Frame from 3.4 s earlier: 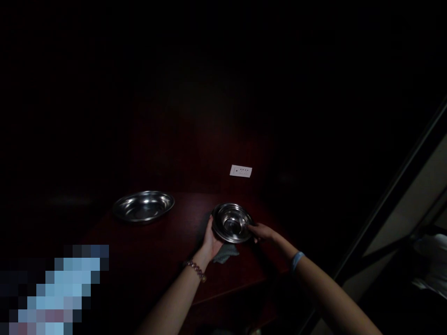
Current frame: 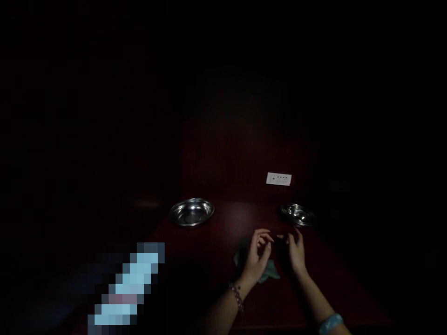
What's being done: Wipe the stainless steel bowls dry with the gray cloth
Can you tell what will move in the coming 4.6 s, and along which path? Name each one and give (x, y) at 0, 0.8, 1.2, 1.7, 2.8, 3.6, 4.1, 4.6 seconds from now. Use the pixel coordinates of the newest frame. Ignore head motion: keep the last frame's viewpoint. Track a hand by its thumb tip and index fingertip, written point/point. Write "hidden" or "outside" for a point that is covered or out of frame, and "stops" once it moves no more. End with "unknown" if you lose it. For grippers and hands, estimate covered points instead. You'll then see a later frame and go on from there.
gray cloth: (258, 265) (258, 265) (258, 265) (258, 265) (285, 262) (286, 263) (281, 263) (296, 263)
wide shallow steel bowl: (192, 211) (192, 211) (193, 210) (193, 212) (239, 248) (247, 260) (237, 246) (235, 247)
left hand: (269, 243)/(269, 236) (200, 224)/(198, 223) (199, 223)/(198, 223) (199, 217)/(198, 218) (232, 274)/(233, 278) (238, 287)/(240, 293) (236, 270)/(240, 268) (264, 286)/(270, 267)

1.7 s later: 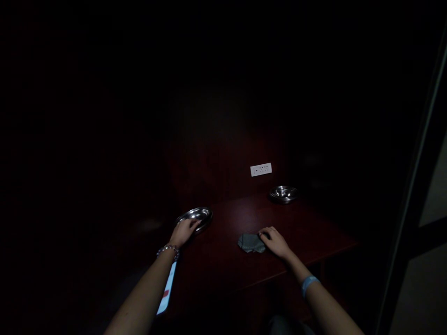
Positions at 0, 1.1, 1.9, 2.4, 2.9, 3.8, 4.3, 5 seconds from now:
gray cloth: (251, 243) (273, 229) (275, 230) (271, 231) (280, 226) (282, 245) stops
wide shallow steel bowl: (194, 219) (238, 232) (246, 239) (236, 232) stops
left hand: (200, 222)/(200, 223) (237, 252)/(238, 256) (244, 260)/(247, 264) (240, 249)/(243, 248) (261, 251)/(263, 237) (288, 266)/(285, 247) (289, 267)/(286, 247) (271, 262)/(274, 252)
right hand: (261, 235)/(258, 235) (273, 235)/(270, 228) (274, 236)/(272, 226) (276, 226)/(274, 223) (288, 212)/(283, 214) (283, 230)/(277, 223) (282, 233)/(279, 220) (294, 241)/(296, 228)

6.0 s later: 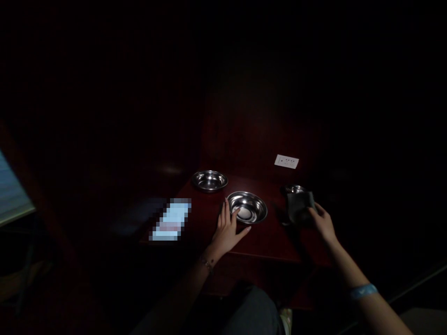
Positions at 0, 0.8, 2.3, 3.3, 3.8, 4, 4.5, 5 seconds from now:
gray cloth: (278, 232) (260, 223) (266, 224) (266, 223) (266, 217) (270, 218) (269, 224) (277, 224)
wide shallow steel bowl: (247, 207) (245, 207) (253, 207) (256, 202) (257, 197) (259, 198) (266, 202) (265, 207)
left hand: (247, 227)/(239, 208) (248, 232)/(237, 209) (244, 218)/(234, 202) (250, 220)/(250, 215) (246, 211)/(250, 209) (249, 211)/(252, 210) (255, 214)/(256, 209) (261, 223)/(256, 211)

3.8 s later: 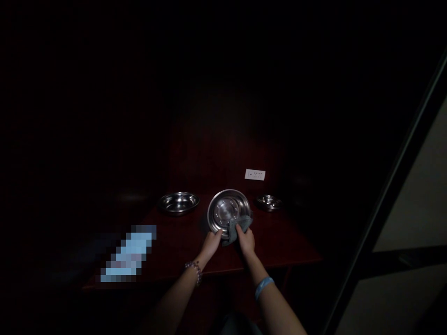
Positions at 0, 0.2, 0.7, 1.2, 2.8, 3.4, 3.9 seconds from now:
wide shallow steel bowl: (229, 212) (231, 212) (237, 214) (236, 219) (238, 218) (236, 220) (238, 216)
left hand: (220, 229)/(225, 227) (222, 228)/(226, 227) (228, 229)/(230, 225) (234, 237)/(229, 227) unknown
right hand: (237, 225)/(236, 228) (238, 224)/(237, 223) (237, 228)/(238, 224) (242, 226)/(243, 221) stops

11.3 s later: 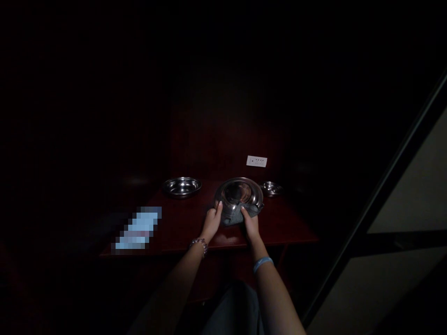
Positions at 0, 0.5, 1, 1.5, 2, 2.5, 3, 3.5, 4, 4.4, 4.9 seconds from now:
gray cloth: (239, 214) (243, 214) (243, 214) (249, 212) stops
wide shallow steel bowl: (239, 197) (239, 199) (239, 198) (245, 198) (250, 199) (251, 198) (249, 198) (248, 194) (244, 193) stops

